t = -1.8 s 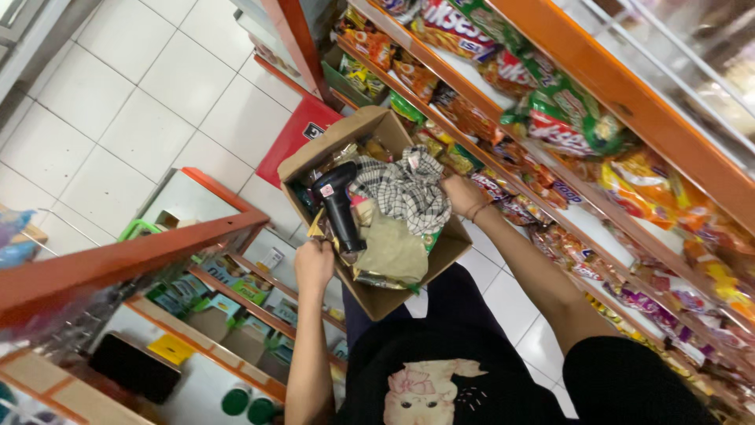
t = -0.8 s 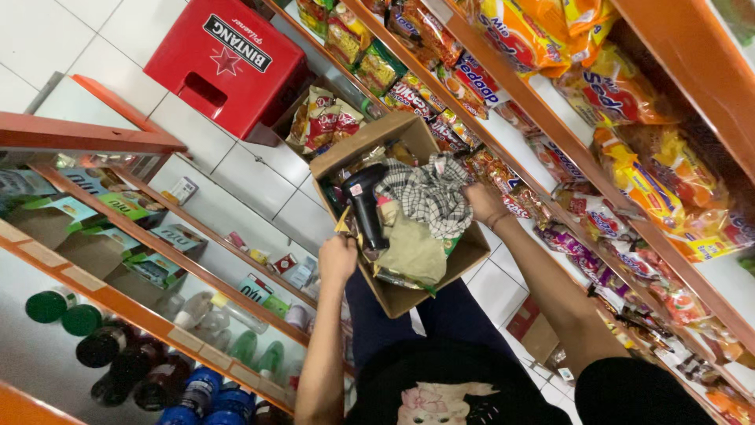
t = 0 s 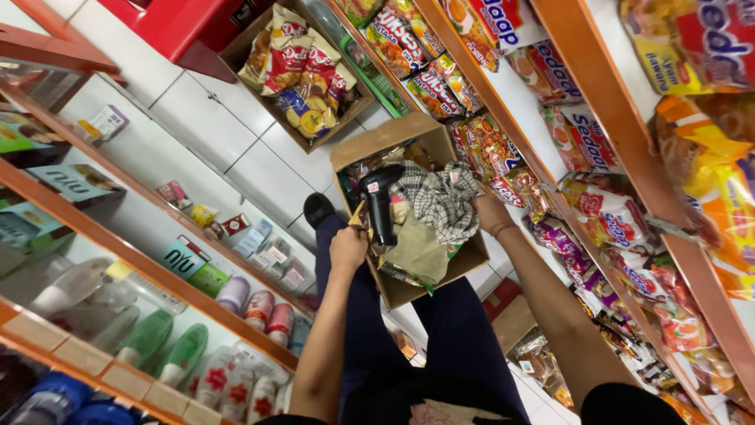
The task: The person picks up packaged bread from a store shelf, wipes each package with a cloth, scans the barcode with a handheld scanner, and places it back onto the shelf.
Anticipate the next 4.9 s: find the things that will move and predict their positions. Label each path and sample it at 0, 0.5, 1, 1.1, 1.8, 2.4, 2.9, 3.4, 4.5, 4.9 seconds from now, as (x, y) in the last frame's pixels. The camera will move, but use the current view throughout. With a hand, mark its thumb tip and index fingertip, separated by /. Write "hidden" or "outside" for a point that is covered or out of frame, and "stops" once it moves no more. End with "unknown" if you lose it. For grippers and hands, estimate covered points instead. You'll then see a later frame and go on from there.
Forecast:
open cardboard box of bread and supplies: (408, 210) (406, 192) (413, 185) (410, 183) (408, 201) stops
cardboard box of Deli pastry packs: (297, 73) (297, 73) (297, 73) (297, 73) (297, 73) (342, 138) (327, 148) (299, 158) outside outside
black handheld barcode scanner: (379, 198) (386, 189) (396, 181) (393, 180) (383, 196) stops
black and white checkered cloth: (441, 198) (431, 183) (427, 174) (424, 173) (399, 184) stops
olive green cloth: (418, 250) (416, 222) (420, 206) (417, 204) (410, 217) stops
left hand: (361, 232)/(357, 238) (375, 224)/(373, 228) (390, 211)/(388, 214) (387, 207)/(386, 210) (362, 190)/(356, 196) (344, 163)/(342, 169) (319, 177)/(320, 184) (271, 183)/(275, 192) (143, 53)/(156, 70) (146, 61)/(161, 82)
right hand: (471, 210)/(472, 207) (456, 197)/(460, 201) (453, 182)/(452, 183) (453, 180)/(453, 183) (420, 158)/(429, 156) (399, 132)/(405, 131) (387, 127)/(393, 126) (373, 114)/(383, 116) outside outside

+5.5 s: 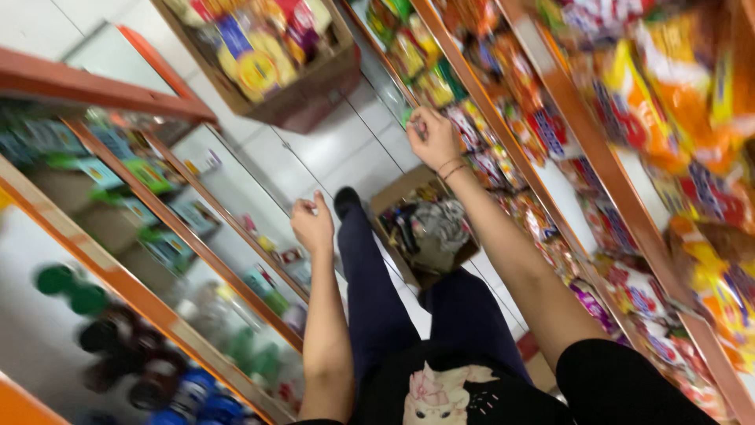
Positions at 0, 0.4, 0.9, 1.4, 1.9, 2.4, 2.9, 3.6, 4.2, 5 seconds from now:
open cardboard box of bread and supplies: (425, 227) (425, 227) (437, 256) (437, 258) (417, 240) (409, 238) (405, 177) (351, 29) outside outside
black handheld barcode scanner: (402, 227) (402, 227) (417, 256) (415, 259) (394, 238) (359, 219) (341, 145) outside outside outside
black and white checkered cloth: (441, 221) (441, 221) (458, 244) (450, 239) (444, 232) (453, 241) (485, 156) outside outside outside
olive green cloth: (431, 254) (431, 254) (453, 287) (455, 287) (437, 280) (422, 287) (418, 246) (339, 115) (310, 66) (294, 33)
green Aoka bread package: hidden hidden hidden hidden hidden (480, 309) (518, 272) (420, 126) (380, 85) (374, 39)
pink Aoka bread package: hidden hidden hidden hidden hidden (422, 325) (519, 280) outside outside outside
left hand: (317, 193)/(313, 210) (403, 263)/(393, 277) (413, 272)/(404, 280) (412, 274)/(411, 279) (390, 273)/(388, 278) (351, 309)/(347, 312) (325, 242)/(315, 254) outside/(197, 16) outside outside
right hand: (409, 123)/(414, 121) (463, 233)/(468, 231) (478, 233)/(480, 228) (464, 230)/(463, 222) (460, 220)/(464, 213) (474, 214)/(483, 209) (527, 128)/(534, 121) outside outside outside

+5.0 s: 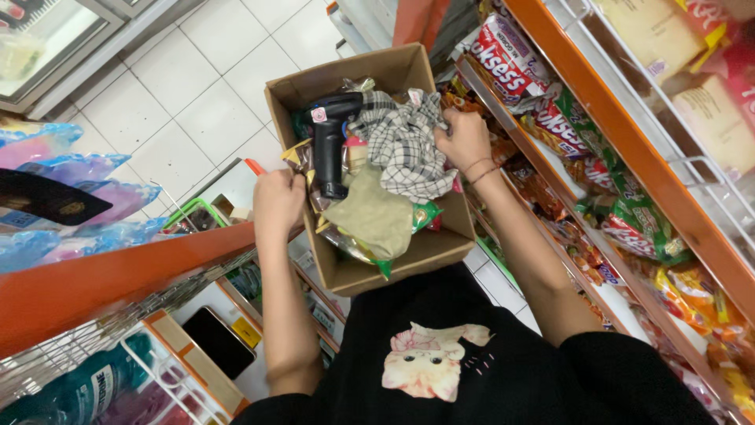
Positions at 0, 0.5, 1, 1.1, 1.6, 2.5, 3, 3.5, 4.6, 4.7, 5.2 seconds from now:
black handheld barcode scanner: (328, 139) (331, 166) stops
black and white checkered cloth: (405, 142) (404, 136) (394, 131) (405, 130) (387, 114) (379, 124) stops
olive green cloth: (373, 215) (374, 208) (374, 208) (385, 211) (344, 190) (287, 170) (344, 164) (436, 176) (408, 224) (407, 238) (464, 224)
green Aoka bread package: (421, 215) (417, 211) (417, 211) (417, 211) (417, 211) (379, 205) (424, 183) (462, 172) (472, 150) (455, 168) (463, 154)
pink Aoka bread package: (356, 150) (353, 165) stops
left hand: (300, 174)/(294, 184) (327, 164)/(305, 152) (341, 156)/(331, 134) (378, 187)/(371, 164) (347, 198)/(326, 169) (296, 189)/(269, 157) (373, 196)/(351, 160) (460, 216)/(434, 163) (409, 249)/(400, 210) (430, 248)/(405, 208) (465, 259)/(486, 235)
right hand: (436, 129)/(446, 127) (435, 122)/(449, 114) (416, 173)/(413, 139) (430, 150)/(432, 127) (422, 138)/(431, 117) (412, 190)/(417, 192) (494, 204)/(472, 160) (472, 171)/(454, 140) (556, 116)/(490, 106) (525, 134)/(470, 125) (508, 140)/(472, 132)

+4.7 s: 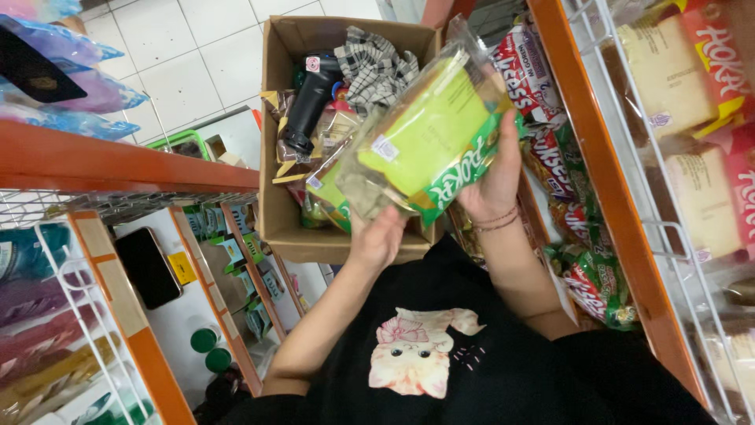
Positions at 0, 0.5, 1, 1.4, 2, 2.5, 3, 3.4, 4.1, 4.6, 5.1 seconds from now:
black and white checkered cloth: (375, 68) (375, 68) (375, 68) (375, 68) (375, 68) (375, 68) (440, 83) (482, 135) (432, 137) (388, 138) (451, 182)
olive green cloth: (368, 189) (426, 186) (424, 150) (404, 97) (347, 158) (341, 148) (335, 138) stops
green Aoka bread package: (436, 132) (449, 120) (403, 93) (450, 131) (495, 118) (496, 132) (486, 174) (450, 106) (515, 115) (450, 146) (440, 134)
left hand: (387, 204)/(377, 161) (418, 223)/(444, 201) (457, 203)/(457, 150) (449, 157)/(440, 97) (364, 193)/(351, 146) (396, 159)/(401, 87) (404, 125)/(397, 73) (467, 194)/(483, 168) (406, 196)/(390, 173) (431, 217)/(353, 169) (446, 227)/(474, 219)
right hand: (514, 113)/(464, 92) (497, 116)/(465, 102) (452, 158)/(440, 110) (465, 130)/(430, 105) (582, 117)/(548, 78) (574, 128)/(538, 98) (540, 132)/(510, 109) (508, 132)/(469, 106) (573, 127)/(545, 89) (489, 148)/(478, 109) (475, 127)/(435, 106)

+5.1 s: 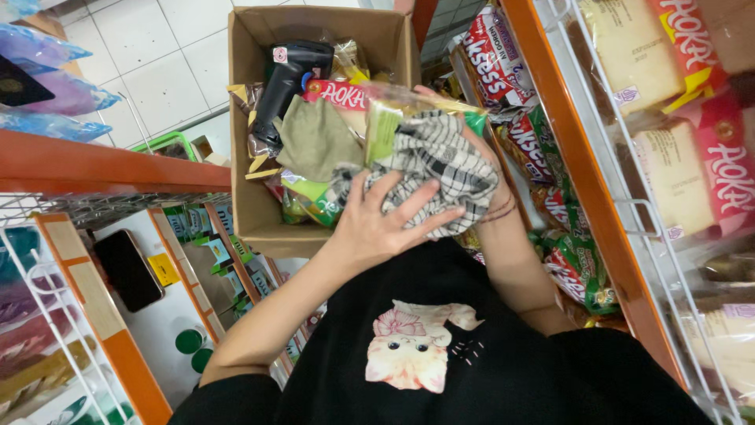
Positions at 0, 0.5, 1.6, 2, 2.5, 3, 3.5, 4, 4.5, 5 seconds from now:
black handheld barcode scanner: (282, 86) (282, 86) (282, 86) (282, 86) (282, 86) (299, 64) (332, 123) (363, 154) (316, 95) (318, 121)
black and white checkered cloth: (431, 171) (402, 174) (412, 136) stops
green Aoka bread package: (422, 124) (434, 122) (455, 128) (376, 106) (377, 89) (434, 97) (418, 89) (406, 82) (423, 106) (416, 120)
left hand: (431, 217)/(457, 208) (405, 198)/(402, 174) (409, 196)/(401, 107) (298, 98)/(341, 85) (279, 80)/(336, 64) (307, 86)/(279, 61) (335, 148)/(329, 125) (352, 169)/(350, 130) (322, 111)/(293, 75) (385, 204)/(392, 114)
right hand: (456, 115)/(416, 96) (490, 102)/(435, 96) (452, 159)/(479, 89) (385, 125)/(446, 54) (395, 132)/(403, 94) (432, 116)/(454, 92) (398, 121)/(436, 83) (385, 112)/(428, 75) (399, 133)/(447, 107) (430, 178)/(454, 138)

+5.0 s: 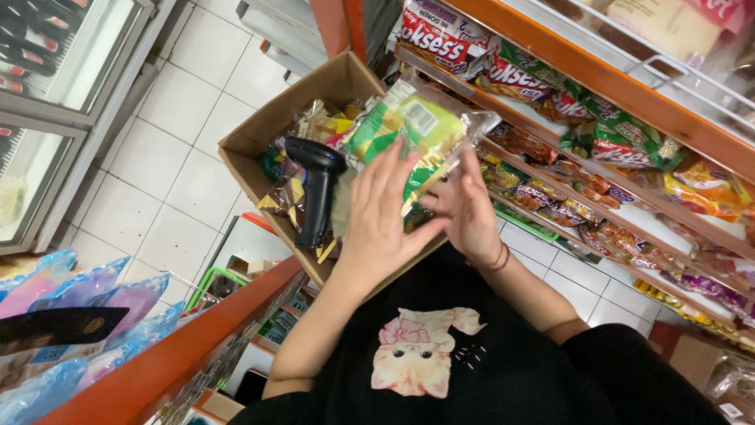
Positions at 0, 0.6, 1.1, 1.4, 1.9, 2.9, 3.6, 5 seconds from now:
black handheld barcode scanner: (316, 183) (316, 183) (316, 183) (316, 183) (316, 183) (316, 183) (343, 151) (306, 154)
green Aoka bread package: (413, 136) (511, 157) (653, 121) (733, 90) outside outside outside hidden
pink Aoka bread package: (333, 147) (333, 147) (333, 147) (333, 147) (333, 147) (333, 147) hidden (355, 146)
left hand: (448, 223)/(412, 155) (554, 143)/(540, 81) (667, 165)/(656, 107) (732, 74)/(748, 10) outside (722, 32)/(750, 3) (368, 163)/(337, 141) (346, 162)/(325, 154)
right hand: (466, 176)/(457, 129) (539, 183)/(551, 111) (751, 151)/(744, 111) outside outside outside (439, 123)/(434, 102) (364, 136)/(363, 131)

